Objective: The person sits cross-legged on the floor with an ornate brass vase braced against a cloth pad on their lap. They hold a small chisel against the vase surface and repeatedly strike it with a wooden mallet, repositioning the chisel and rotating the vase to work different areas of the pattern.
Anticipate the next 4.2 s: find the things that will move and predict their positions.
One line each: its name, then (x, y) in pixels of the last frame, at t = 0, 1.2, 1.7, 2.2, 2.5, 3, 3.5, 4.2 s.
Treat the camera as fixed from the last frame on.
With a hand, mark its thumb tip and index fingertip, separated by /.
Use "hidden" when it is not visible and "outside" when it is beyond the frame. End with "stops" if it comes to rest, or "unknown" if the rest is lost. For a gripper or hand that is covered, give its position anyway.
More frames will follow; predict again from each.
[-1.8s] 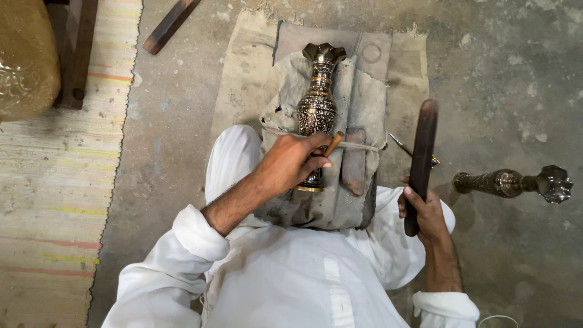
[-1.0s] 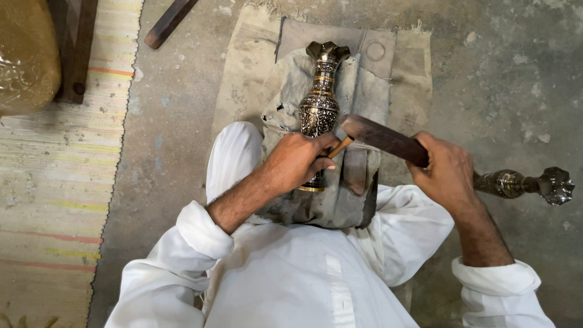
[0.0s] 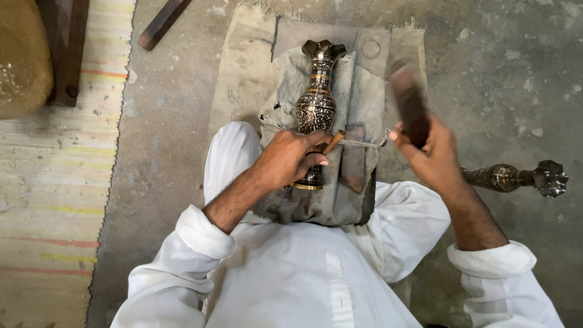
dark wooden mallet stick: (415, 118) (412, 132) (414, 125) (400, 135) (403, 132) (408, 122) (408, 129) (413, 137)
small chisel with tan handle: (329, 149) (321, 148) (317, 149) (319, 151) stops
left hand: (329, 161)/(328, 141) (321, 161)/(322, 138) (317, 162)/(318, 139) (318, 164)/(322, 139) stops
right hand: (393, 135)/(401, 123) (403, 139)/(406, 122) (412, 133)/(407, 116) (389, 156)/(398, 141) (383, 146)/(397, 136) (393, 140)/(400, 125) (405, 145)/(407, 127) (411, 146)/(411, 130)

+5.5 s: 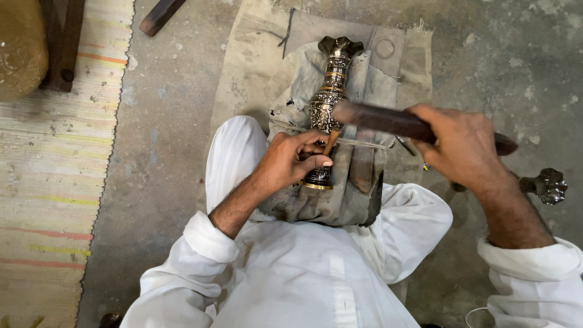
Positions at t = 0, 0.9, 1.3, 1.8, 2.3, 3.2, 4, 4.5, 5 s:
dark wooden mallet stick: (423, 128) (420, 124) (421, 110) (418, 111) (433, 95) (342, 178) (395, 168) (419, 150) (412, 154)
small chisel with tan handle: (329, 148) (323, 151) (323, 150) (324, 153) (323, 150) (289, 146) (335, 147) (337, 148) (329, 152)
left hand: (330, 162)/(331, 135) (325, 161)/(325, 139) (324, 163)/(327, 142) (320, 164)/(324, 143) (321, 160)/(323, 137) (294, 154)/(293, 139) (336, 162)/(337, 138) (338, 163)/(335, 140) (330, 165)/(332, 144)
right hand: (413, 136)/(411, 120) (414, 136)/(413, 122) (409, 124)/(423, 107) (409, 127)/(421, 109) (419, 114)/(435, 100) (331, 189)/(347, 181) (381, 183)/(380, 170) (409, 158)/(412, 142) (401, 172)/(414, 160)

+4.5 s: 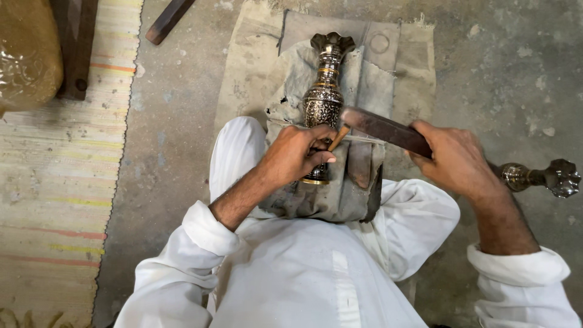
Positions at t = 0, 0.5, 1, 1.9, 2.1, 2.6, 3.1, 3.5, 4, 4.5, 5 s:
dark wooden mallet stick: (419, 144) (412, 149) (413, 136) (416, 127) (416, 131) (416, 131) (410, 134) (418, 133) (423, 117) (430, 132) (436, 135)
small chisel with tan handle: (334, 144) (326, 148) (329, 148) (325, 147) (324, 147) (322, 148) (328, 148) (327, 148) (328, 149) (327, 149) (325, 145)
left hand: (335, 159)/(332, 136) (327, 162)/(329, 140) (329, 164)/(333, 139) (323, 162)/(329, 141) (324, 164)/(328, 141) (320, 163)/(324, 142) (329, 160)/(330, 139) (328, 161)/(331, 137) (327, 162)/(330, 139) (327, 160)/(330, 138) (324, 156)/(328, 133)
right hand: (409, 153)/(412, 137) (402, 167)/(415, 155) (408, 153)/(411, 137) (409, 138)/(411, 124) (408, 141)/(406, 120) (406, 141)/(402, 124) (393, 149)/(406, 137) (412, 146)/(420, 134) (410, 136)/(426, 124) (417, 139)/(423, 123) (425, 148)/(421, 129)

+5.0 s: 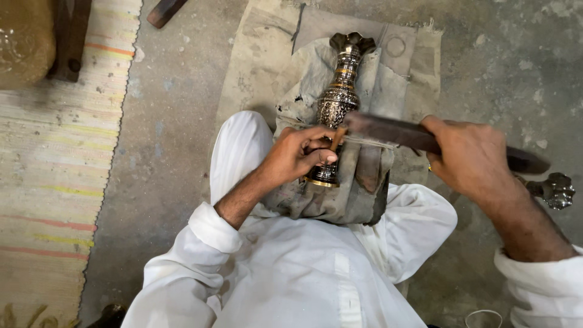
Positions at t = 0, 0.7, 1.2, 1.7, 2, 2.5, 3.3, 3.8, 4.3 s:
dark wooden mallet stick: (445, 142) (433, 127) (430, 115) (426, 113) (444, 125) (436, 123) (441, 142) (445, 114) (443, 114)
small chisel with tan handle: (334, 146) (327, 149) (326, 151) (327, 152) (325, 151) (317, 132) (342, 147) (341, 146) (338, 147)
left hand: (333, 157)/(338, 134) (325, 158)/(330, 139) (323, 160)/(329, 139) (325, 160)/(330, 142) (322, 157)/(330, 137) (321, 144)/(322, 128) (344, 158)/(344, 136) (340, 158)/(343, 135) (337, 158)/(341, 135)
right hand: (433, 154)/(430, 136) (421, 139)/(419, 119) (423, 124)/(421, 111) (420, 126)/(425, 109) (434, 138)/(430, 116) (420, 135)/(427, 118) (431, 150)/(436, 136) (426, 137)/(442, 124) (430, 133)/(449, 129)

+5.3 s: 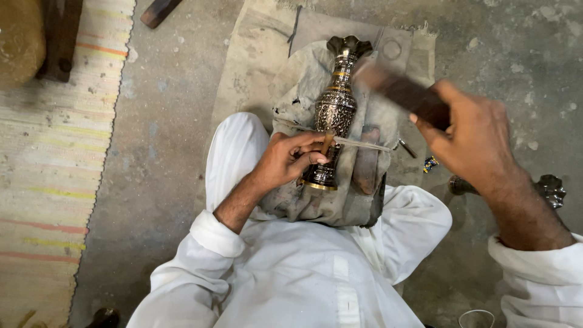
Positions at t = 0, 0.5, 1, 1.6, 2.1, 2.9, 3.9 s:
dark wooden mallet stick: (428, 107) (422, 130) (337, 180) (363, 168) (410, 154) (425, 150) (425, 145)
small chisel with tan handle: (324, 150) (306, 138) (287, 139) (314, 142) (343, 151) (340, 153) (336, 153)
left hand: (325, 159)/(328, 134) (309, 148)/(305, 134) (291, 148)/(289, 132) (318, 156)/(319, 134) (341, 166)/(345, 147) (339, 169)/(342, 146) (336, 169)/(342, 143)
right hand: (419, 122)/(432, 110) (407, 140)/(413, 125) (335, 189)/(348, 181) (339, 192)/(354, 182) (393, 171)/(394, 156) (411, 157)/(419, 144) (417, 153)/(419, 138)

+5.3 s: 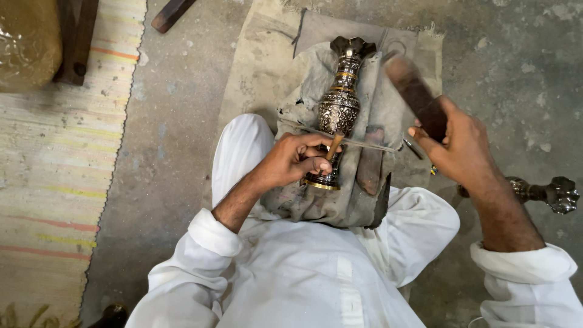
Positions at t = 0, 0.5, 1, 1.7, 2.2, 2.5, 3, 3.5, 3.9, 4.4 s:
dark wooden mallet stick: (428, 112) (421, 114) (413, 138) (426, 134) (432, 128) (435, 142) (440, 133) (428, 143) (428, 129) (422, 117)
small chisel with tan handle: (332, 151) (328, 151) (319, 142) (337, 150) (338, 153) (337, 152) (338, 150) (327, 151) stops
left hand: (328, 165)/(336, 142) (325, 164)/(331, 145) (321, 154)/(325, 135) (337, 165)/(340, 138) (334, 165)/(338, 142) (336, 165)/(342, 142) (337, 162)/(341, 138) (328, 162)/(333, 138) stops
right hand: (411, 135)/(426, 120) (409, 133)/(423, 116) (400, 155)/(412, 144) (417, 144)/(429, 130) (417, 141)/(430, 132) (425, 148)/(429, 136) (431, 141)/(438, 125) (413, 154)/(422, 142) (414, 140)/(419, 124) (409, 132)/(421, 116)

